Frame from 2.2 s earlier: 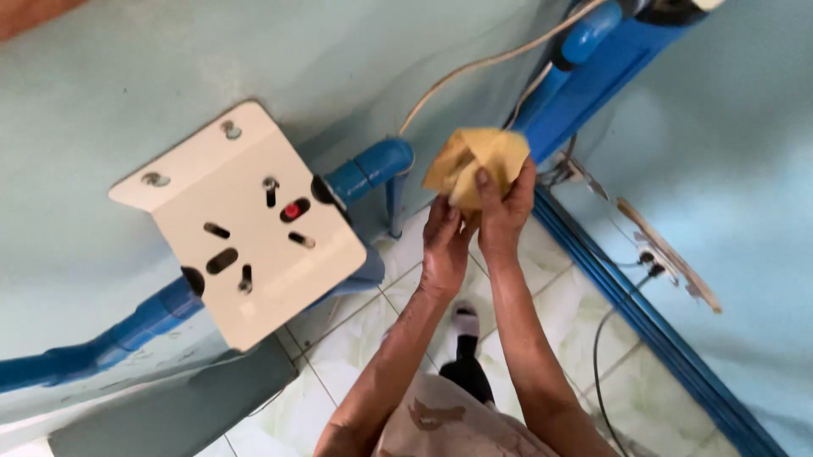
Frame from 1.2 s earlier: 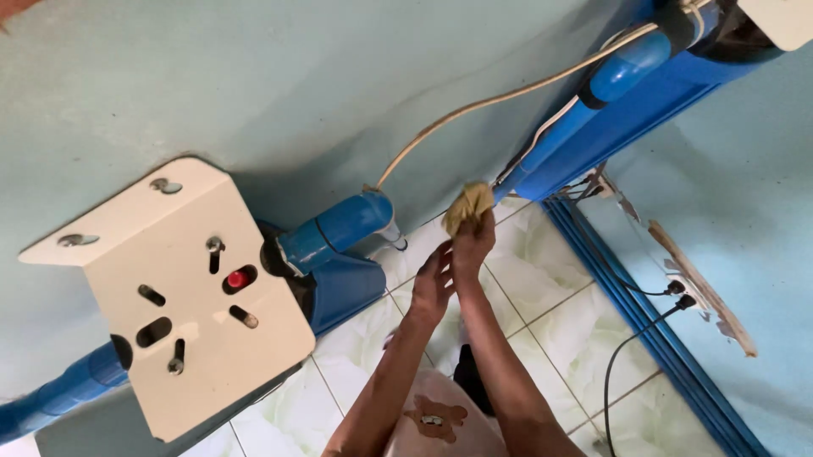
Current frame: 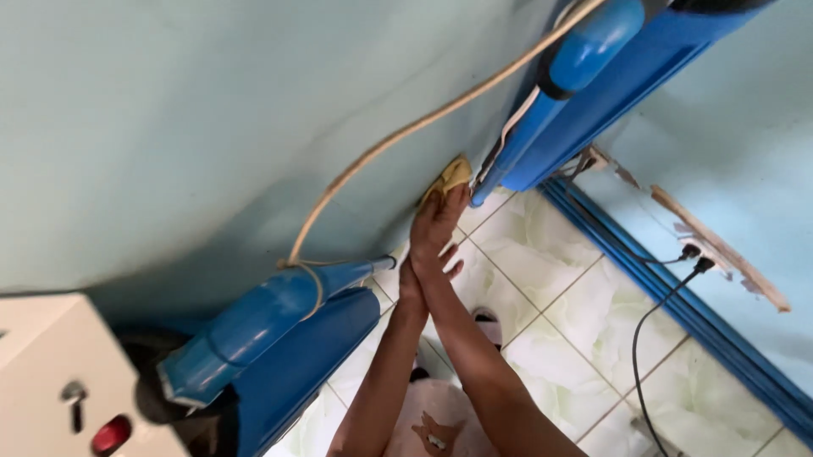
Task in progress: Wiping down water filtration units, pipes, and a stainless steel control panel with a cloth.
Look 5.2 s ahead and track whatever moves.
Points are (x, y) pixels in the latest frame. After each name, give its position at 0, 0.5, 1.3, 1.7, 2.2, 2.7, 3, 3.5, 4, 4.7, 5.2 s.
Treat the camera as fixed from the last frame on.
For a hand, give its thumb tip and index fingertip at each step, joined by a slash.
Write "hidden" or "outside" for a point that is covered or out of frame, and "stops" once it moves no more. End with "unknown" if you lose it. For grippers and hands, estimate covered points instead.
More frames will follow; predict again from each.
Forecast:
yellow cloth: (448, 178) (447, 213) (452, 219) (437, 206) (415, 212) (402, 239) (376, 234) (407, 244) (388, 225) (423, 231) (409, 201)
left hand: (415, 245)/(434, 233) (428, 256)/(444, 253) (435, 258)/(438, 258) (415, 241)/(431, 231) (417, 226)/(427, 213) (409, 264)/(423, 244) (390, 248)/(400, 228) (411, 267)/(417, 265) (390, 248)/(379, 231) (400, 244)/(408, 241) (392, 229)/(395, 210)
right hand: (437, 196)/(460, 181) (451, 221)/(453, 212) (460, 214)/(466, 202) (443, 203)/(454, 185) (417, 233)/(414, 209) (407, 258)/(403, 242) (373, 251)/(369, 245) (409, 252)/(406, 236) (394, 233)/(382, 218) (414, 240)/(416, 234) (404, 197)/(410, 181)

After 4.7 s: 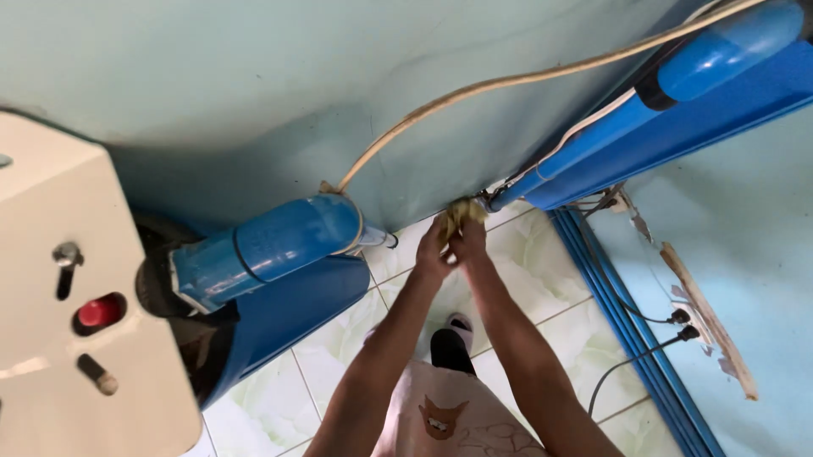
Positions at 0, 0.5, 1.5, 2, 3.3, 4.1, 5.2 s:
yellow cloth: (462, 216) (473, 177) (415, 260) (330, 297) (367, 260) hidden (339, 300)
left hand: (436, 222)/(443, 222) (446, 199)/(453, 183) (400, 279)/(409, 280) (380, 292)/(392, 283) (355, 276)/(367, 275) (336, 274)/(356, 262) (325, 335)/(330, 311)
right hand: (453, 222)/(455, 217) (472, 170)/(483, 157) (418, 272)/(414, 266) (319, 242)/(318, 231) (371, 262)/(369, 252) (324, 246)/(322, 246) (364, 319)/(348, 289)

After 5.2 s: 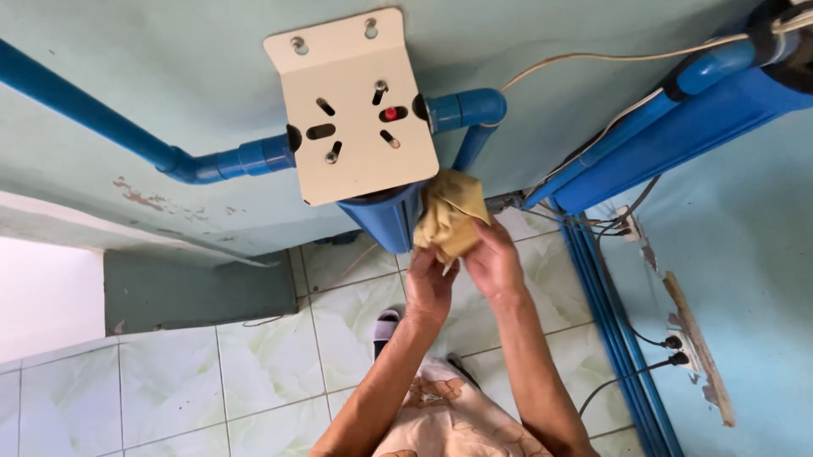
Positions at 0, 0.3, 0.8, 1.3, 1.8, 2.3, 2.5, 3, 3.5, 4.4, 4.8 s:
yellow cloth: (450, 213) (495, 239) (504, 244) (470, 263) (462, 254) (478, 264) (508, 266) (547, 245) (489, 278) (425, 238) (430, 221)
left hand: (428, 246)/(430, 231) (429, 239)/(432, 235) (420, 232)/(423, 236) (449, 268)/(459, 251) (466, 267)/(463, 229) (483, 243)/(469, 205) (482, 253)/(483, 214) (468, 234)/(482, 195) (454, 212)/(457, 203) (434, 245)/(429, 231) (439, 235)/(437, 214)
right hand: (479, 221)/(465, 200) (557, 223)/(548, 221) (580, 236)/(570, 221) (518, 256)/(496, 247) (496, 278)/(500, 259) (513, 256)/(509, 256) (579, 240)/(568, 238) (666, 237)/(681, 230) (531, 287)/(512, 293) (422, 196)/(415, 194) (432, 171)/(425, 169)

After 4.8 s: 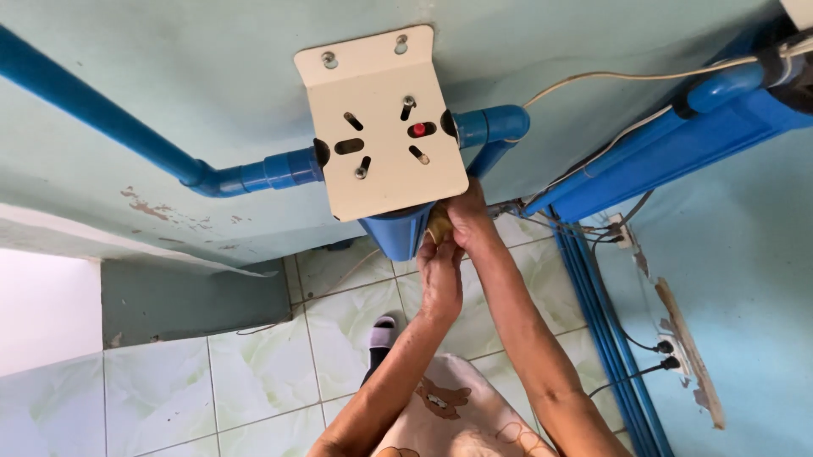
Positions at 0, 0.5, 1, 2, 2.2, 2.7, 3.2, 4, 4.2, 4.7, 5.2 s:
yellow cloth: (440, 226) (446, 234) (451, 240) (346, 219) (355, 202) (351, 237) (367, 215) (348, 230) (339, 217) (279, 175) (265, 272)
left hand: (449, 240)/(447, 219) (459, 213)/(462, 201) (454, 250)/(454, 244) (331, 228)/(329, 227) (333, 210)/(330, 206) (320, 253)/(322, 244) (346, 215)/(351, 213) (328, 236)/(330, 237) (316, 224)/(315, 222) (230, 207)/(233, 197) (233, 275)/(239, 273)
right hand: (440, 176)/(433, 173) (455, 191)/(446, 160) (452, 205)/(452, 198) (355, 207)/(353, 196) (364, 190)/(361, 180) (359, 242)/(359, 233) (362, 203)/(362, 195) (349, 223)/(345, 217) (331, 205)/(327, 198) (227, 189)/(229, 177) (245, 264)/(239, 252)

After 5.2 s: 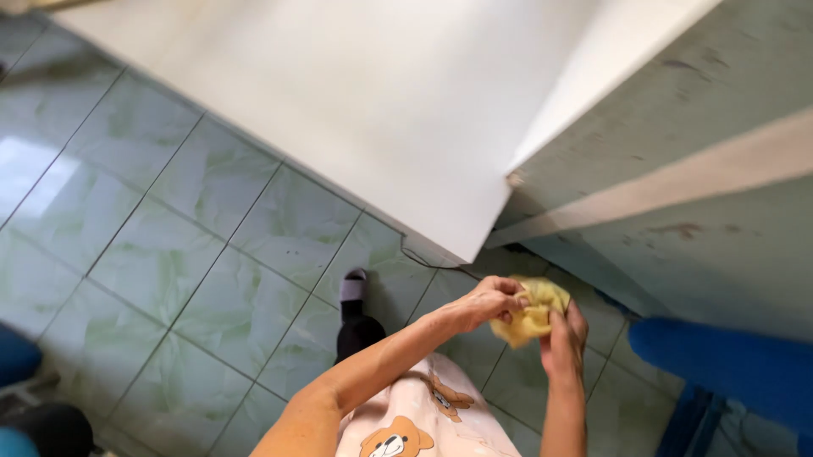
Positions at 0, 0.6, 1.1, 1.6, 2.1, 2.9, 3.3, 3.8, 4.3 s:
yellow cloth: (532, 310) (297, 165) (219, 65) (188, 46) (241, 28) (241, 28) (241, 28) hidden hidden
pale beige cloth: hidden (6, 21) (6, 21) (6, 21) outside (281, 233) (429, 425) outside outside
left hand: (527, 304)/(527, 302) (217, 120)/(235, 116) (151, 103)/(160, 95) (54, 46)/(30, 10) outside (281, 133)/(293, 132) (462, 324)/(441, 386) outside outside
right hand: (551, 308)/(548, 288) (270, 134)/(278, 135) (164, 10)/(164, 4) (150, 13)/(170, 21) (138, 10)/outside (306, 286)/(332, 266) outside outside outside

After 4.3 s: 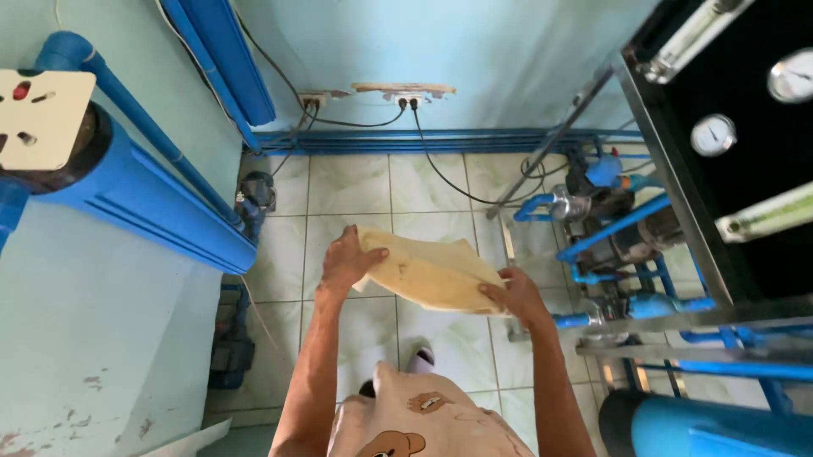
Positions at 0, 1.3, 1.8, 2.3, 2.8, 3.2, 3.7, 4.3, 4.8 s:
pale beige cloth: (429, 272) (531, 53) outside (692, 9) outside outside outside outside (807, 75)
left hand: (388, 250)/(362, 235) outside outside (680, 22)/(703, 15) outside outside outside outside (802, 32)/outside
right hand: (479, 291)/(493, 285) (588, 53)/(574, 46) outside outside (738, 19)/(759, 11) (716, 91)/(730, 85) outside outside (755, 36)/(801, 15)

